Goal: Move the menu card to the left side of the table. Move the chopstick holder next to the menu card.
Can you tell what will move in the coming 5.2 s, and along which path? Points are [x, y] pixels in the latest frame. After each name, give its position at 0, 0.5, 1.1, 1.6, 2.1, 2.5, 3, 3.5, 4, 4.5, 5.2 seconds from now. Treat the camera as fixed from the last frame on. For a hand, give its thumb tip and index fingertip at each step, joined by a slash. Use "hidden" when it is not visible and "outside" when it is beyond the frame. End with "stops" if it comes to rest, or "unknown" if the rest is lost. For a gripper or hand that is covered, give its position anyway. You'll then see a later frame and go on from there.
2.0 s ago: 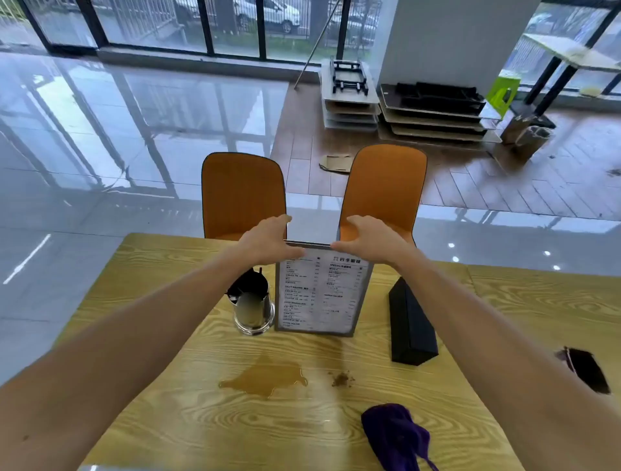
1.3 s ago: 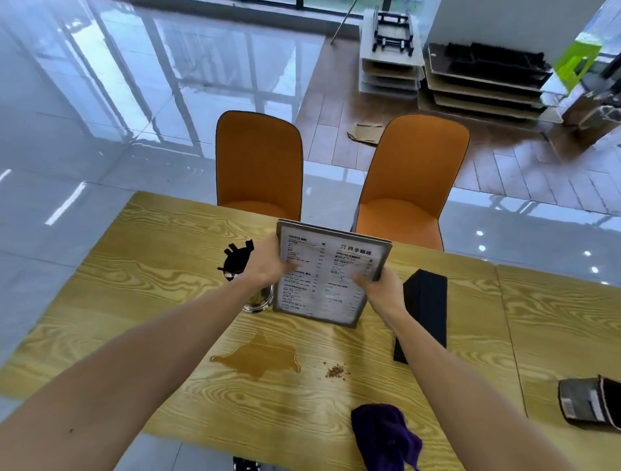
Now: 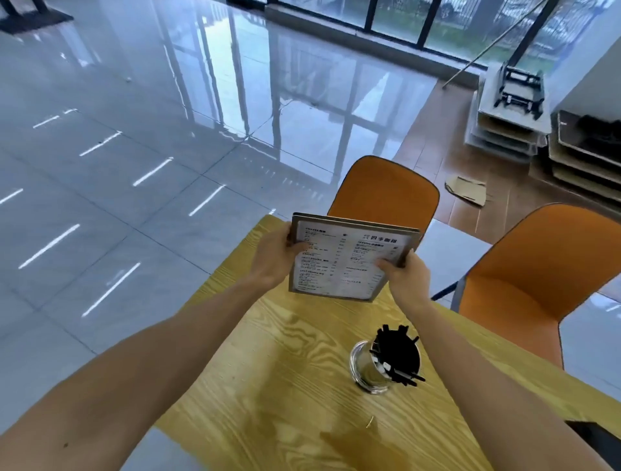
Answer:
framed menu card: [345, 259] [273, 245] [240, 228] stops
metal holder with black chopsticks: [381, 361] [381, 361] [381, 361] [381, 361] [381, 361] [381, 361] [368, 358] [266, 326] [202, 313] [200, 302] [194, 296]
left hand: [306, 243]/[304, 236] [233, 240]/[232, 236] [202, 228]/[198, 224] [222, 238]/[183, 232] [341, 315]/[329, 273] [379, 380]/[373, 329] [378, 386]/[360, 338] [269, 348]/[246, 309] [199, 331]/[176, 302] [199, 319]/[172, 298] [317, 348]/[289, 314]
right hand: [380, 260]/[386, 255] [304, 238]/[307, 230] [265, 210]/[268, 202] [277, 224]/[289, 205] [384, 268]/[392, 244] [420, 370]/[424, 319] [379, 388]/[385, 338] [263, 353]/[267, 307] [186, 334]/[188, 291] [188, 324]/[198, 283] [327, 353]/[338, 313]

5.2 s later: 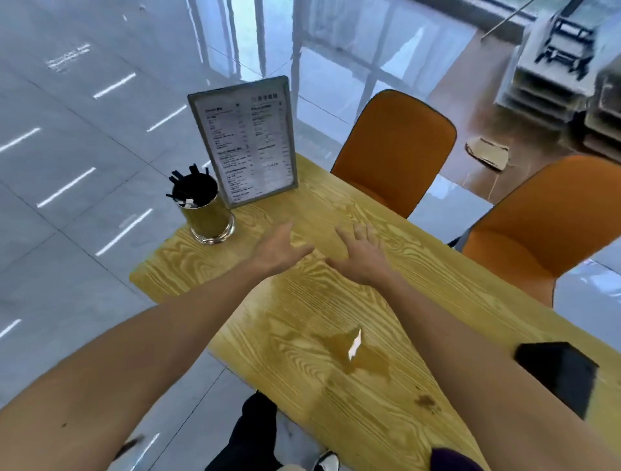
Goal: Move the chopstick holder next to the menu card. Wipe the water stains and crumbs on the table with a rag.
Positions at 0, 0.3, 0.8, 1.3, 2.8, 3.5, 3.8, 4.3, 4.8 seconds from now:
purple rag: [454, 461] [454, 461] [454, 461] outside [356, 395] [330, 373] [328, 376] [341, 355] [362, 313]
left hand: [315, 245]/[292, 218] [404, 305]/[380, 261] [469, 460]/[453, 401] outside [341, 382]/[339, 387] [323, 389]/[326, 377] [309, 394]/[302, 360] [330, 361]/[324, 323] [352, 311]/[368, 285]
right hand: [324, 255]/[338, 223] [410, 308]/[430, 268] [477, 448]/[492, 408] outside [387, 414]/[388, 411] [359, 423]/[362, 397] [351, 416]/[370, 404] [362, 374]/[391, 365] [371, 323]/[388, 301]

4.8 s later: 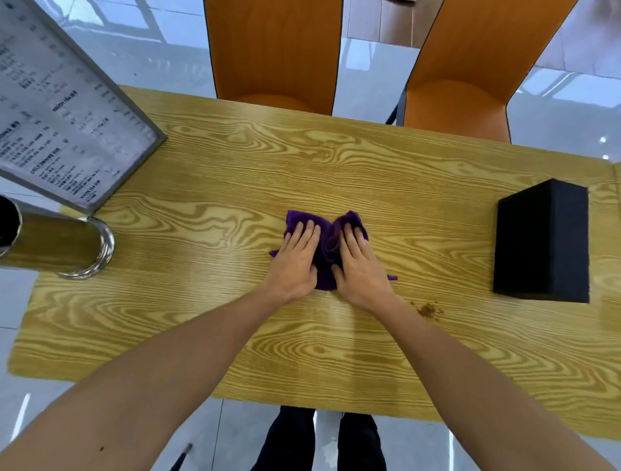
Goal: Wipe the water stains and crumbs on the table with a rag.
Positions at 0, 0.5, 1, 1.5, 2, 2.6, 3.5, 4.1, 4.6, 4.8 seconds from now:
purple rag: [327, 248] [325, 218] [324, 268] [346, 361] [331, 353] [301, 231] [299, 257] [378, 313] [427, 313] [444, 339]
left hand: [309, 261]/[314, 223] [307, 225]/[319, 194] [304, 272]/[314, 242] [324, 359]/[331, 325] [316, 360]/[312, 324] [293, 251]/[285, 211] [286, 267]/[284, 236] [351, 312]/[346, 303] [404, 307]/[396, 303] [423, 339]/[417, 326]
right hand: [336, 264]/[345, 228] [333, 230]/[333, 198] [335, 276]/[324, 251] [354, 361]/[338, 333] [341, 354]/[331, 320] [312, 244]/[307, 212] [310, 267]/[302, 238] [411, 296]/[395, 279] [446, 302]/[437, 281] [454, 332]/[439, 307]

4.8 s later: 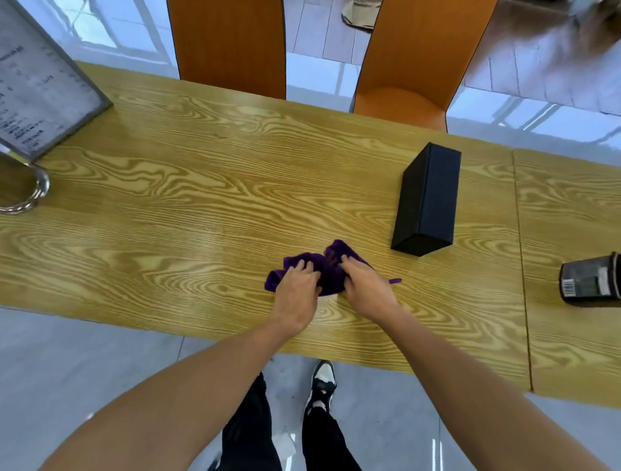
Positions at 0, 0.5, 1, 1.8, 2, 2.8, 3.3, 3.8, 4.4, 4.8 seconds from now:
purple rag: [325, 271] [343, 318] [346, 270] [358, 327] [363, 346] [344, 280] [358, 338] [368, 354] [325, 283] [334, 296]
left hand: [319, 282]/[319, 273] [330, 328]/[334, 322] [321, 272]/[318, 267] [340, 324]/[352, 318] [345, 342]/[358, 334] [336, 278]/[328, 262] [343, 341]/[355, 338] [355, 349]/[351, 359] [317, 286]/[302, 261] [330, 301]/[322, 274]
right hand: [348, 276]/[340, 258] [366, 323]/[352, 311] [366, 258]/[363, 244] [369, 318]/[371, 320] [371, 337]/[370, 347] [355, 257]/[353, 260] [371, 316]/[359, 313] [384, 326]/[375, 334] [335, 279]/[327, 253] [338, 290]/[338, 273]

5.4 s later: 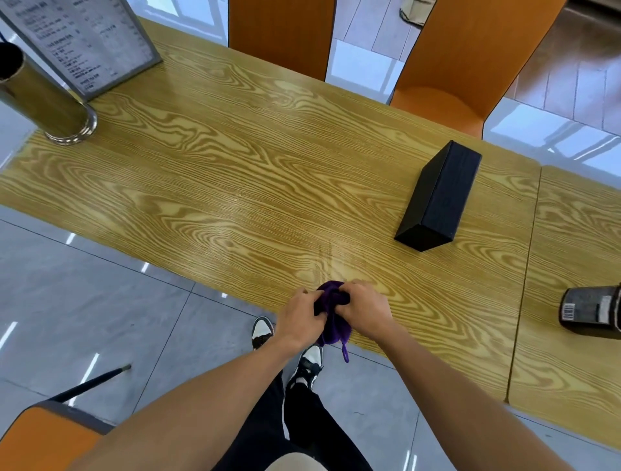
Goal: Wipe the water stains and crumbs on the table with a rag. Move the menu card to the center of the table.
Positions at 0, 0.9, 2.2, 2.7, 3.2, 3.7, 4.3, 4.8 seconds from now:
purple rag: [334, 311] [353, 303] [368, 325] [359, 281] [358, 288] stops
left hand: [325, 308]/[331, 294] [344, 299]/[341, 286] [353, 336]/[368, 333] [341, 288]/[355, 271] [330, 260]/[323, 248] [263, 169]/[249, 156] [100, 1]/outside outside
right hand: [338, 305]/[340, 302] [362, 288]/[372, 289] [380, 334]/[373, 308] [378, 286]/[376, 264] [348, 257]/[356, 231] [275, 176]/[285, 150] [145, 43]/[161, 11] outside

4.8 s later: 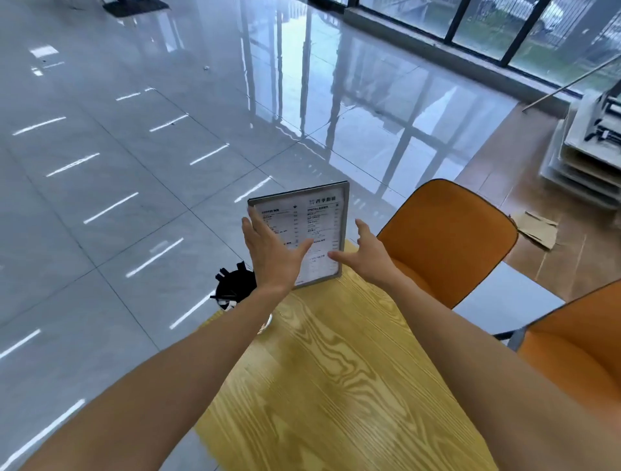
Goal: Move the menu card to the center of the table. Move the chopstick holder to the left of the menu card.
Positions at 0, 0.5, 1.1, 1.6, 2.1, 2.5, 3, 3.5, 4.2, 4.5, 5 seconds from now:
framed menu card: [303, 236] [304, 237] [339, 267] [442, 344] [517, 452] outside outside outside outside stops
left hand: [312, 237]/[248, 208] [291, 238]/[264, 233] [318, 259]/[302, 251] [422, 334]/[412, 313] [502, 438]/[485, 413] [529, 469]/[513, 439] outside/[511, 440] outside/[501, 442] [432, 445]/[410, 396] [351, 378]/[320, 317] [245, 324]/[189, 275]
right hand: [329, 254]/[358, 218] [321, 233]/[337, 220] [358, 267]/[377, 259] [473, 357]/[494, 352] outside outside outside outside [438, 470]/[453, 421] [359, 400]/[391, 332] [264, 333]/[300, 273]

